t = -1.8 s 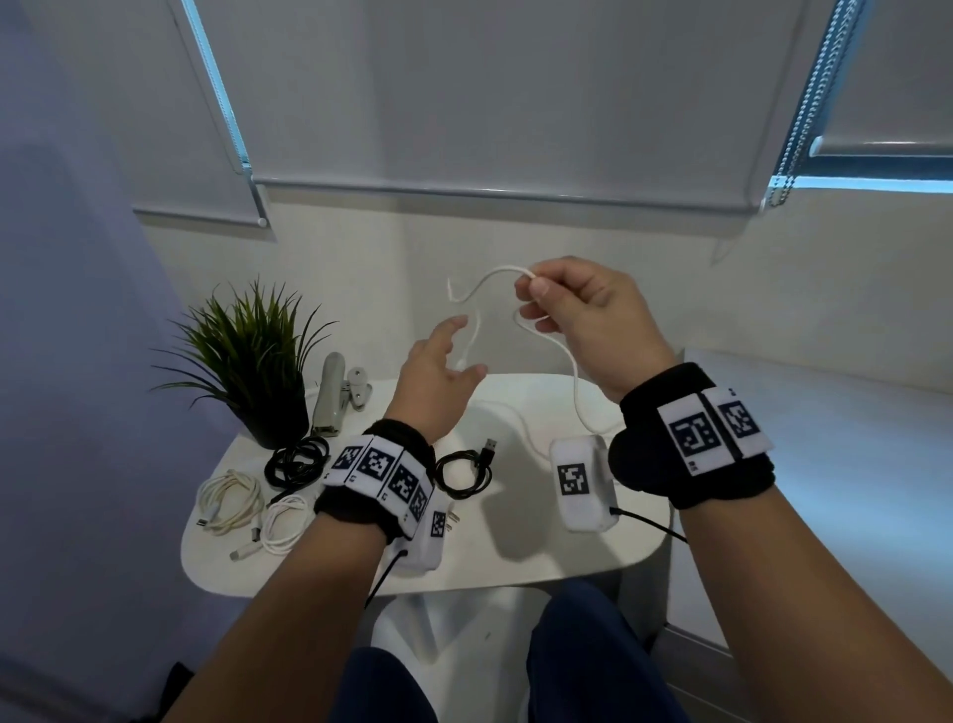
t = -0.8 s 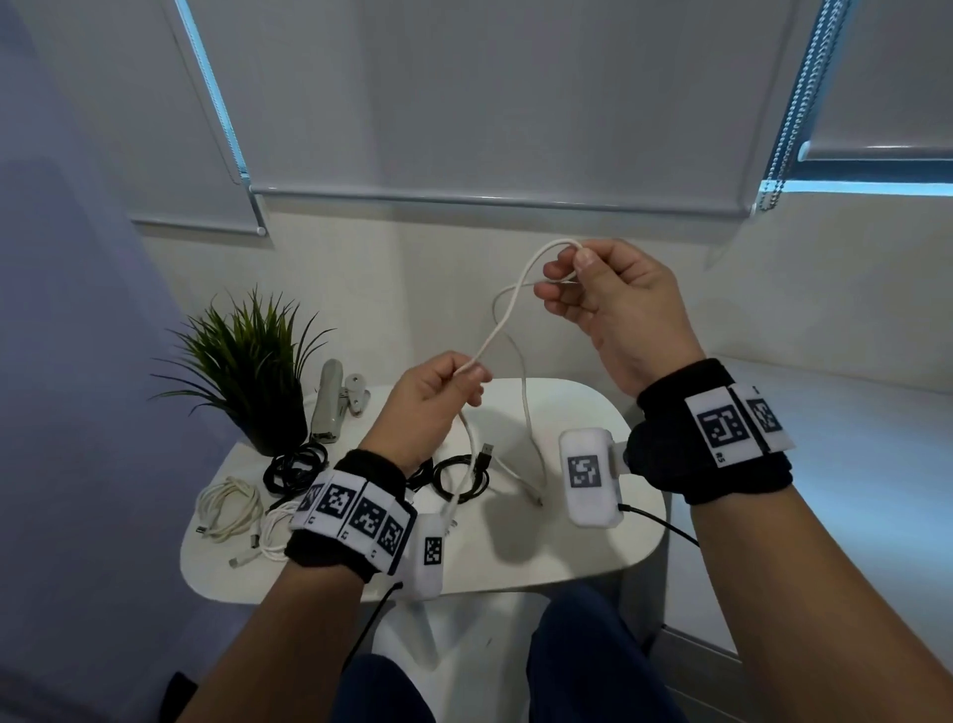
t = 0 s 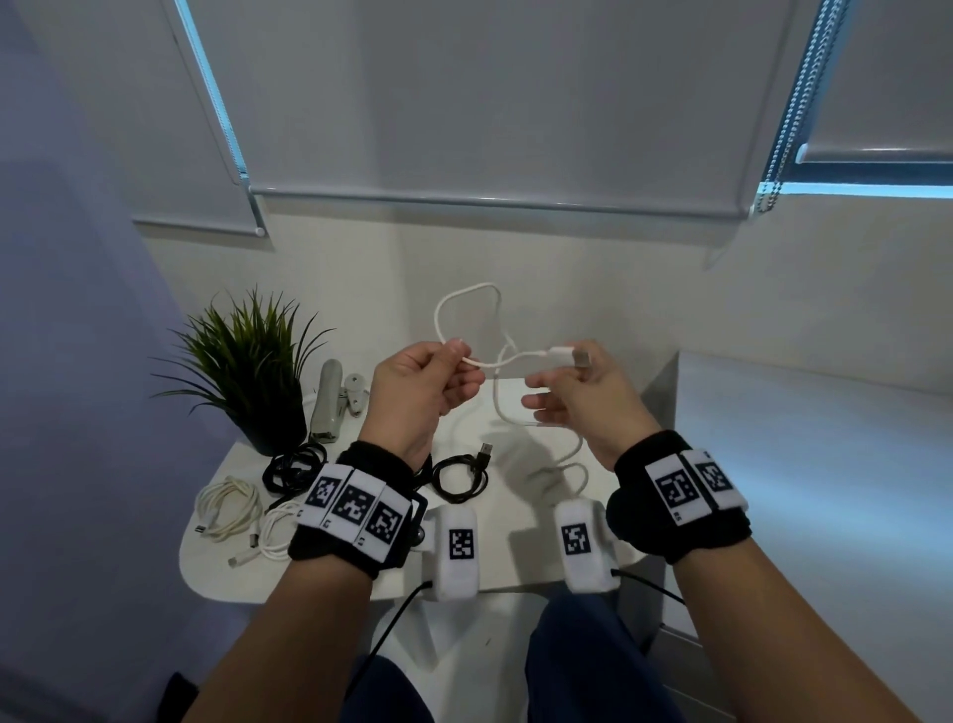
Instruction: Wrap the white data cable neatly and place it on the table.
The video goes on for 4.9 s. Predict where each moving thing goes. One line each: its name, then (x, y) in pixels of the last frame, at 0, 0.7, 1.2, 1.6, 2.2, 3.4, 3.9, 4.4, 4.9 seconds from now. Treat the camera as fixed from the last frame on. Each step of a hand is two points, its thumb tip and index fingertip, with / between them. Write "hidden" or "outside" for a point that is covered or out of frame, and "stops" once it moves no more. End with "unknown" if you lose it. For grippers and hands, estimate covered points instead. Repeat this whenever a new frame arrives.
white USB data cable: (491, 350) (526, 369) (533, 320) (545, 314) (587, 371) (616, 350) (530, 346) (591, 349) (604, 346)
left hand: (459, 341)/(469, 356) (483, 351)/(446, 326) (499, 323)/(507, 327) (511, 373)/(515, 392) (564, 391)/(573, 413) (588, 458)/(594, 463) (503, 332)/(510, 352) (535, 397)/(551, 372) (562, 448)/(573, 457)
right hand: (548, 374)/(544, 354) (555, 345)/(568, 341) (552, 356)/(544, 361) (596, 310)/(583, 322) (593, 329)/(581, 302) (608, 298)/(586, 297) (548, 347)/(537, 388) (597, 298)/(585, 336) (585, 312)/(571, 314)

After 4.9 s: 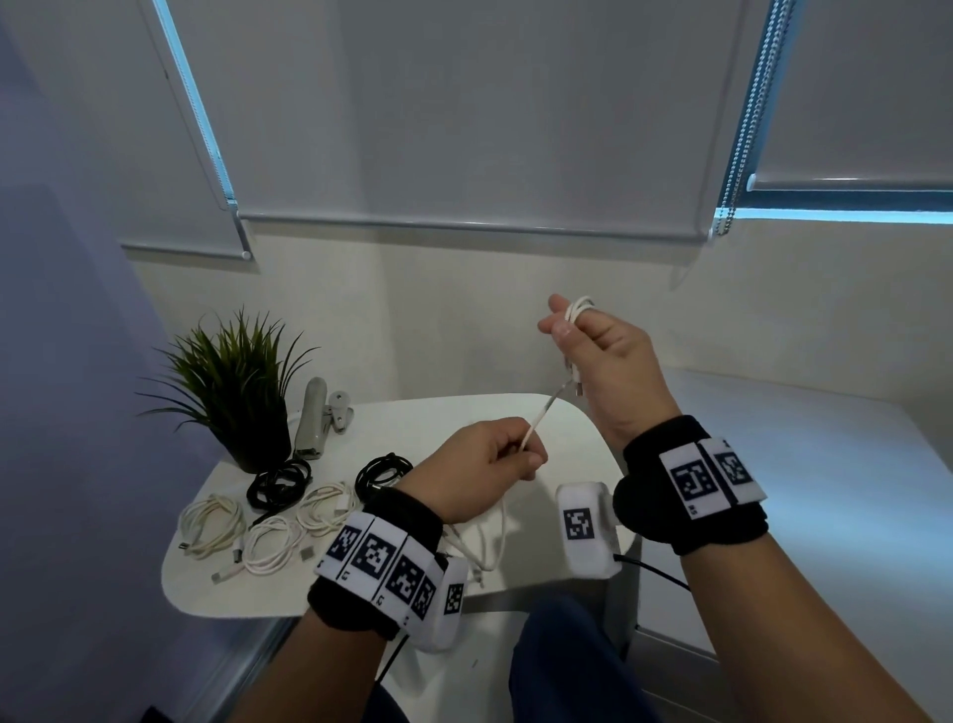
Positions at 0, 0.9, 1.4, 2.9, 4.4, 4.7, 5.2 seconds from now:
white USB data cable: (570, 358) (505, 372) (568, 350) (515, 408) (509, 403) (514, 394) (501, 400)
left hand: (535, 455)/(545, 462) (475, 393)/(483, 403) (525, 453)/(541, 451) (488, 360)/(487, 380) (479, 355)/(491, 396) (468, 376)/(481, 394) (459, 382)/(471, 378)
right hand: (552, 327)/(538, 329) (514, 354)/(527, 394) (579, 291)/(559, 305) (505, 371)/(514, 401) (519, 368)/(500, 383) (534, 362)/(524, 372) (524, 365)/(511, 379)

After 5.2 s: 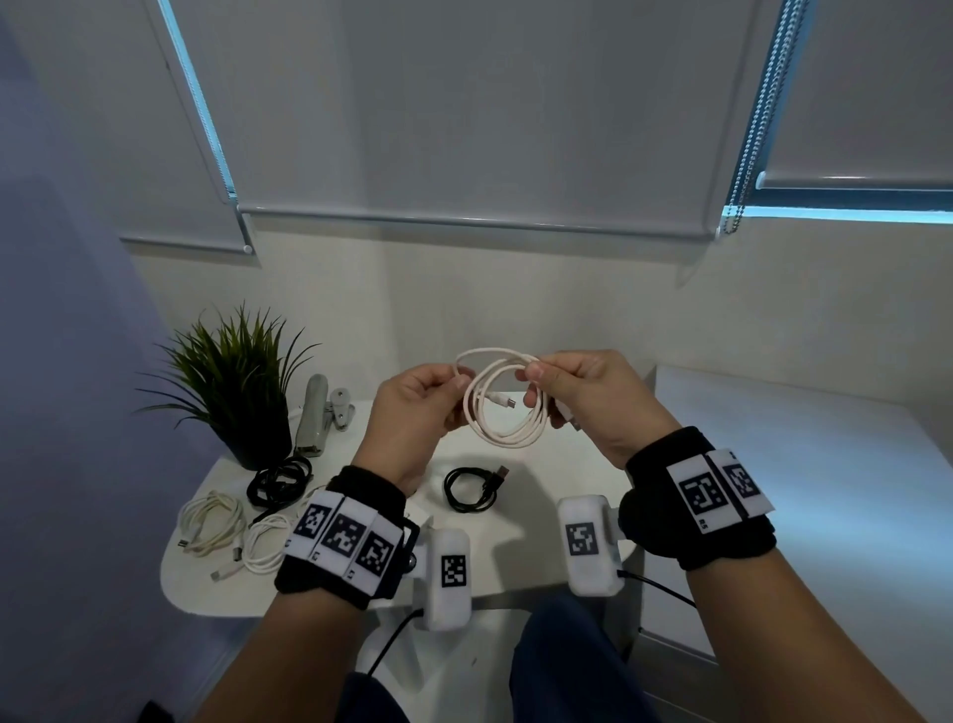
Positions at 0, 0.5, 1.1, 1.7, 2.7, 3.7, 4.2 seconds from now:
white USB data cable: (505, 400) (502, 381) (518, 389) (530, 392) (523, 381) (506, 373) (495, 378)
left hand: (462, 381)/(475, 377) (491, 380)/(492, 387) (515, 406)/(517, 412) (499, 413)/(494, 407) (482, 410)/(475, 415) (486, 397)/(477, 378) (471, 386)/(469, 381)
right hand: (529, 365)/(516, 378) (527, 355)/(516, 359) (537, 356)/(526, 344) (537, 367)/(519, 340) (538, 345)/(523, 328) (526, 353)/(518, 358) (521, 372)/(518, 356)

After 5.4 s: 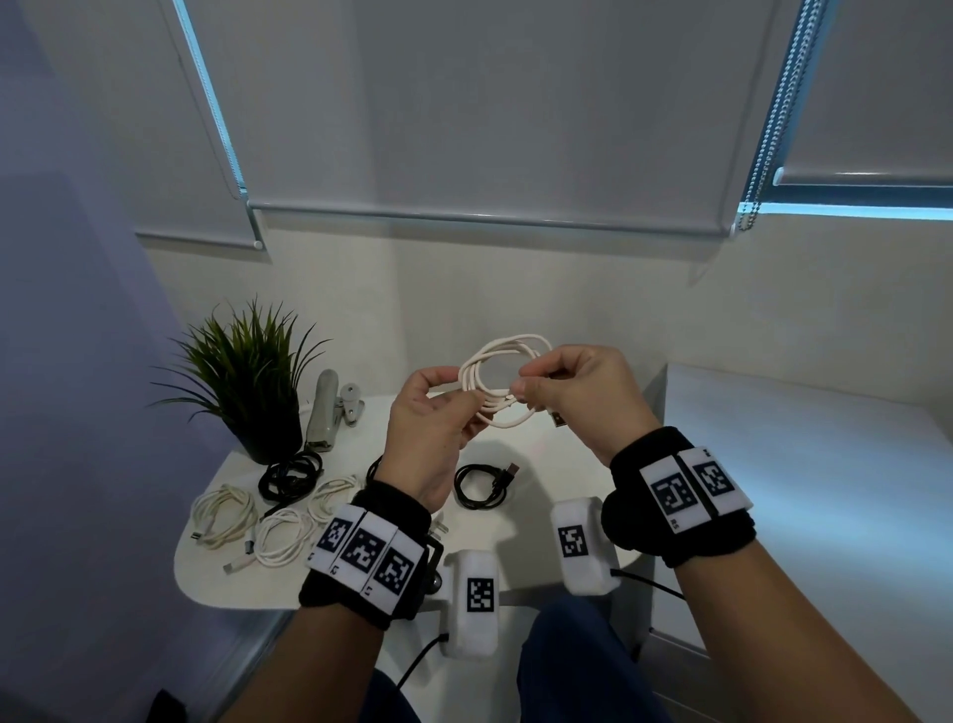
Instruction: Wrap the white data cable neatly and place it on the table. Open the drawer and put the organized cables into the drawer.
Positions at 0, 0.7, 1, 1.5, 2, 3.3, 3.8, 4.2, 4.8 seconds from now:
white USB data cable: (503, 380) (502, 376) (511, 385) (512, 381) (509, 384) (527, 498) (503, 499) stops
left hand: (480, 398)/(462, 374) (471, 380)/(462, 369) (489, 399)/(502, 401) (489, 382)/(483, 384) (485, 387)/(494, 390) (485, 527)/(464, 520) (488, 540)/(484, 506) (524, 566)/(514, 506) (662, 707)/(641, 624)
right hand: (512, 386)/(522, 376) (513, 380)/(518, 380) (521, 389)/(527, 383) (515, 395)/(530, 385) (534, 381)/(556, 363) (549, 493)/(565, 484) (524, 477)/(520, 490) (581, 498)/(567, 495) (774, 655)/(752, 646)

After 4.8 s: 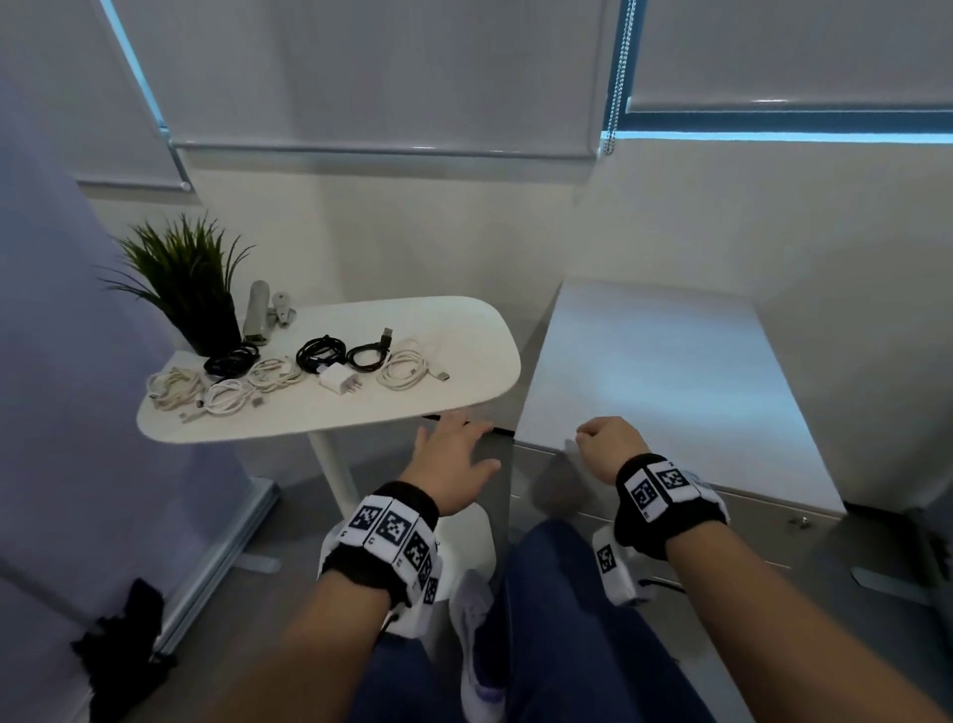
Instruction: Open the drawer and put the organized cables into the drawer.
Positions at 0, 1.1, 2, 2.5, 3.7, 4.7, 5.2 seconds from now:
white USB data cable: (405, 368) (405, 368) (405, 368) (405, 368) (399, 369) (532, 396) (600, 489)
small black USB cable: (369, 355) (369, 355) (369, 355) (369, 355) (370, 355) (488, 359) (560, 465)
white cabinet drawer: (663, 514) (649, 502) (632, 540) (624, 569) (616, 592) stops
left hand: (497, 457)/(491, 419) (533, 443)/(520, 449) (528, 452)/(525, 485) (546, 518)/(513, 516) (356, 367)/(354, 357) (487, 373)/(481, 378) (549, 483)/(543, 483)
right hand: (583, 435)/(576, 438) (659, 466)/(666, 470) (662, 470)/(669, 471) (659, 465)/(666, 466) (420, 374)/(412, 370) (555, 407)/(548, 406) (634, 492)/(623, 496)

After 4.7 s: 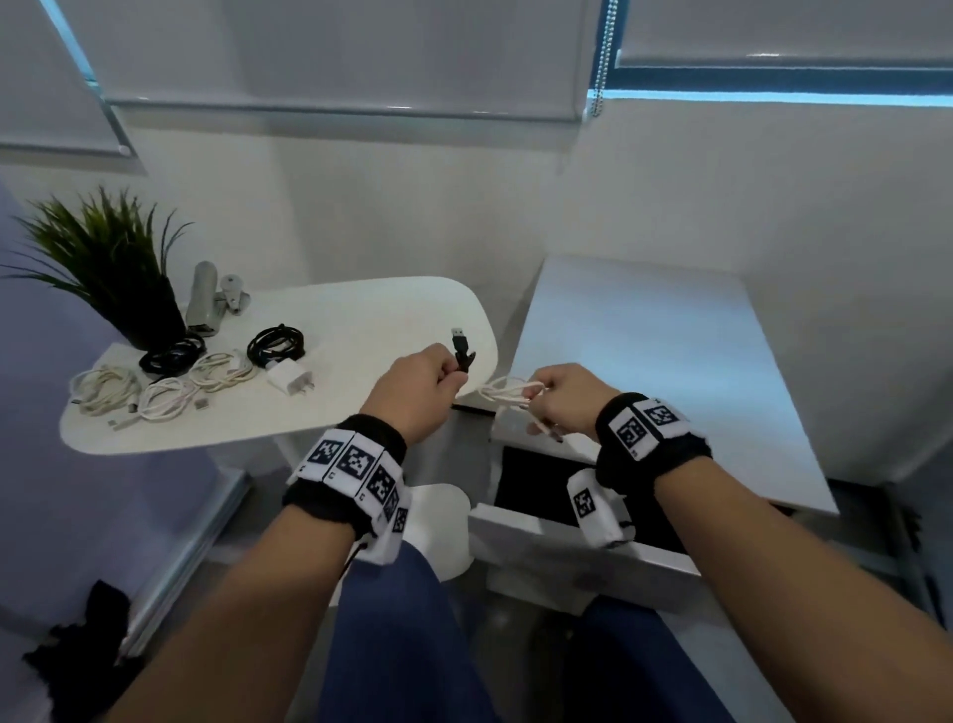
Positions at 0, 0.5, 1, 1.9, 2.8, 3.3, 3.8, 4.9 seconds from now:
white USB data cable: (511, 394) (587, 494) (580, 516) (616, 548) (586, 528) stops
small black USB cable: (462, 353) (544, 468) hidden hidden hidden hidden hidden hidden
thick black cable coil: (276, 346) (276, 346) (276, 346) (276, 346) (276, 346) (276, 346) (276, 346) (359, 359)
white cable coil: (220, 370) (220, 370) (220, 370) (220, 370) (220, 370) (220, 370) hidden (300, 328)
left hand: (459, 371)/(453, 377) (529, 488)/(523, 489) (533, 514)/(528, 514) (557, 533)/(564, 539) (501, 562)/(493, 551) (465, 502)/(460, 502) (259, 359)/(262, 344) (290, 331)/(293, 331)
right hand: (536, 407)/(528, 408) (620, 497)/(609, 503) (611, 532)/(611, 526) (586, 543)/(567, 527) (557, 492)/(532, 507) (468, 395)/(458, 407) (348, 363)/(349, 367) (373, 366)/(375, 369)

